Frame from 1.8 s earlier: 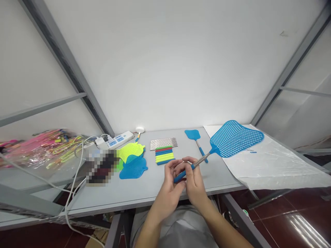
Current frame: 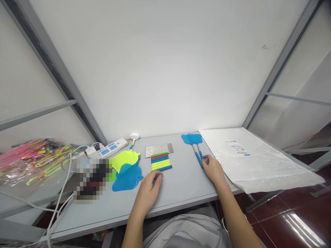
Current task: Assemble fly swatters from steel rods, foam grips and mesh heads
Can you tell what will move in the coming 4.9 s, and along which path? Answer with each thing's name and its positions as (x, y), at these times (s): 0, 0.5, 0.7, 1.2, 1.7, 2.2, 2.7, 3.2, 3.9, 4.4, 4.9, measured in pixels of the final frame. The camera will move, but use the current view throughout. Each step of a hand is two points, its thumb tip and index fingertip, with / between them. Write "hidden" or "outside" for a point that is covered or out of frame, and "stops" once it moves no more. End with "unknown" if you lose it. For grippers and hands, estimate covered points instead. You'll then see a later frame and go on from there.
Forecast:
telescopic steel rod: hidden hidden hidden hidden hidden (160, 146) (172, 158) (194, 181) (203, 186) (202, 189) (200, 188)
blue foam grip: (164, 168) (164, 168) (164, 168) (164, 168) (164, 168) (164, 168) (164, 176) (165, 176) (172, 185) stops
left hand: (161, 176)/(164, 177) (161, 176)/(164, 177) (162, 176)/(164, 177) (158, 176)/(162, 174) (159, 180)/(161, 173) (160, 183)/(162, 183) (160, 181)/(161, 175) (159, 176)/(163, 179) (164, 183)/(170, 184) (165, 187)/(169, 191) (165, 186)/(168, 191)
right hand: (204, 160)/(203, 159) (209, 162)/(204, 158) (209, 165)/(204, 161) (198, 162)/(194, 161) (163, 147)/(163, 148) (160, 147)/(161, 147) unknown

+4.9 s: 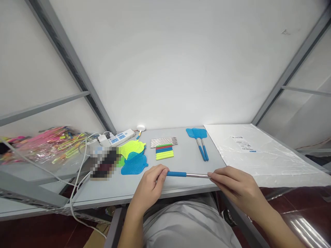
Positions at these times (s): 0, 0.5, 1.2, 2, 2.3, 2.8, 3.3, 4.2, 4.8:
telescopic steel rod: (199, 176) (185, 172) (159, 179) (149, 174) (115, 164) (127, 166) (153, 164) (184, 162) (183, 168)
blue foam grip: (174, 174) (169, 172) (147, 179) (144, 177) (115, 170) (130, 172) (148, 174) (180, 167) (180, 173)
blue mesh swatter head: (134, 165) (134, 165) (134, 165) (134, 165) (134, 165) (129, 168) (205, 147) (211, 148) (214, 152)
left hand: (167, 172)/(170, 176) (154, 162)/(163, 159) (130, 160)/(135, 160) (141, 170)/(142, 177) (117, 171)/(120, 176) (125, 172)/(130, 177) (151, 166)/(153, 174) (182, 164)/(183, 170) (181, 170)/(183, 175)
right hand: (218, 180)/(208, 176) (189, 176)/(183, 171) (169, 181)/(176, 183) (151, 176)/(157, 176) (141, 160)/(145, 144) (139, 165)/(136, 153) (198, 153)/(203, 152) (206, 152)/(204, 156) (207, 158)/(206, 163)

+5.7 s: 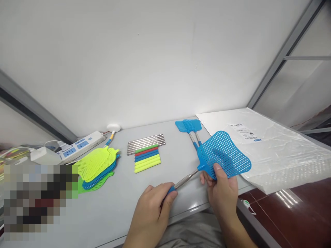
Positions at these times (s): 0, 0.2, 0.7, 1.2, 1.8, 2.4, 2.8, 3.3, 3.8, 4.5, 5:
telescopic steel rod: (177, 186) (176, 185) (175, 183) (175, 184) (175, 184) (173, 189) (172, 194) (171, 191) (174, 179) (165, 193) (157, 189)
blue foam grip: (170, 192) (169, 190) (169, 187) (169, 189) (168, 189) (168, 194) (168, 199) (163, 196) (133, 194) (114, 210) (13, 243)
blue mesh swatter head: (223, 156) (222, 156) (217, 154) (215, 153) (217, 151) (214, 153) (212, 155) (214, 160) (255, 147) (248, 173) (266, 157)
left hand: (173, 193)/(176, 190) (173, 192)/(175, 187) (172, 190)/(174, 182) (172, 190)/(175, 186) (172, 191)/(173, 182) (171, 196)/(175, 189) (169, 204)/(170, 191) (166, 201)/(168, 193) (131, 205)/(133, 193) (165, 192)/(172, 189) (91, 208)/(108, 200)
right hand: (215, 162)/(215, 171) (213, 162)/(213, 167) (210, 160)/(209, 162) (209, 161)/(211, 167) (209, 162)/(212, 168) (200, 168)/(204, 178) (199, 169)/(193, 170) (191, 174)/(188, 174) (231, 154)/(225, 156) (181, 185)/(175, 192) (221, 161)/(215, 168)

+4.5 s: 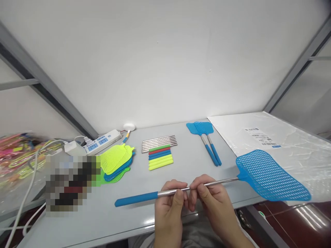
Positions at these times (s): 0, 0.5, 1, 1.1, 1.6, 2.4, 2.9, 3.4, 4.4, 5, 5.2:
telescopic steel rod: (181, 189) (175, 184) (177, 183) (181, 182) (213, 170) (184, 181) (164, 183) (177, 177) (216, 169) (221, 169) (231, 172)
blue foam grip: (137, 199) (67, 213) outside outside (102, 202) outside outside (10, 215) (116, 187) (121, 190) (146, 191)
blue mesh swatter head: (270, 176) (293, 159) (300, 146) (299, 144) (300, 143) (302, 142) (300, 150) (312, 148) hidden hidden hidden
left hand: (182, 189)/(187, 187) (120, 194)/(131, 190) (32, 215)/(60, 212) (42, 212)/(69, 207) (138, 187)/(149, 184) (87, 205)/(114, 188) (84, 196)/(103, 200) (115, 187)/(127, 180) (116, 184)/(130, 177) (110, 189)/(124, 184) (138, 190)/(147, 185)
right hand: (197, 183)/(191, 189) (238, 163)/(231, 170) (276, 153)/(278, 158) (276, 152)/(282, 155) (207, 168)/(198, 174) (211, 166)/(205, 173) (222, 161)/(215, 167) (262, 152)/(258, 156) (241, 158)/(236, 167) (240, 160)/(237, 170) (221, 168)/(216, 178)

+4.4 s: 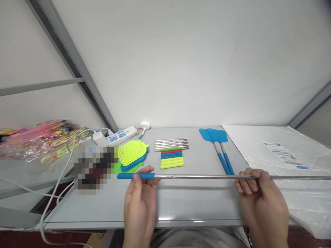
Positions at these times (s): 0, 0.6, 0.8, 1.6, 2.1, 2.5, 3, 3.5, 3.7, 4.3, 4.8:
telescopic steel rod: (233, 177) (238, 177) (249, 182) (199, 174) (198, 175) (198, 177) (207, 181) (177, 175) (175, 175) (188, 182) (219, 176)
blue foam grip: (136, 176) (139, 180) (161, 186) (116, 178) (116, 177) (113, 179) (141, 183) (115, 175) (113, 176) (165, 184) (203, 179)
blue mesh swatter head: hidden hidden hidden outside outside outside outside (295, 174) (289, 172) (248, 181) (289, 165)
left hand: (137, 174)/(147, 170) (132, 176)/(141, 175) (155, 183)/(161, 180) (104, 172)/(120, 171) (106, 172)/(121, 170) (111, 176)/(127, 172) (149, 180)/(156, 177) (117, 172)/(128, 168) (111, 173)/(121, 167) (158, 179)/(166, 179) (206, 187)/(200, 175)
right hand: (260, 171)/(253, 179) (259, 172)/(255, 182) (238, 177)/(232, 187) (262, 166)/(253, 167) (260, 168)/(252, 171) (259, 171)/(254, 173) (234, 177)/(231, 177) (271, 168)/(255, 166) (287, 169)/(262, 162) (231, 171)/(220, 160) (254, 166)/(254, 175)

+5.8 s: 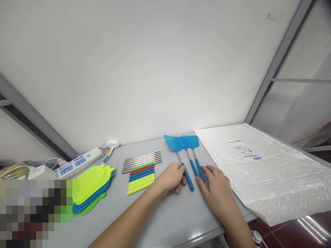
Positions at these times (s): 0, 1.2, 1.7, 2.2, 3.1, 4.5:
blue mesh swatter head: (174, 143) (173, 145) (174, 145) (173, 145) (173, 146) (170, 151)
left hand: (188, 166)/(186, 179) (195, 188)/(192, 171) (195, 187)/(192, 171) (196, 189)/(192, 171) (201, 193)/(198, 170) (104, 169)/(103, 168)
right hand: (200, 176)/(200, 169) (197, 179)/(194, 168) (196, 179)/(193, 170) (202, 177)/(196, 169) (202, 179)/(196, 172) (200, 182)/(198, 177)

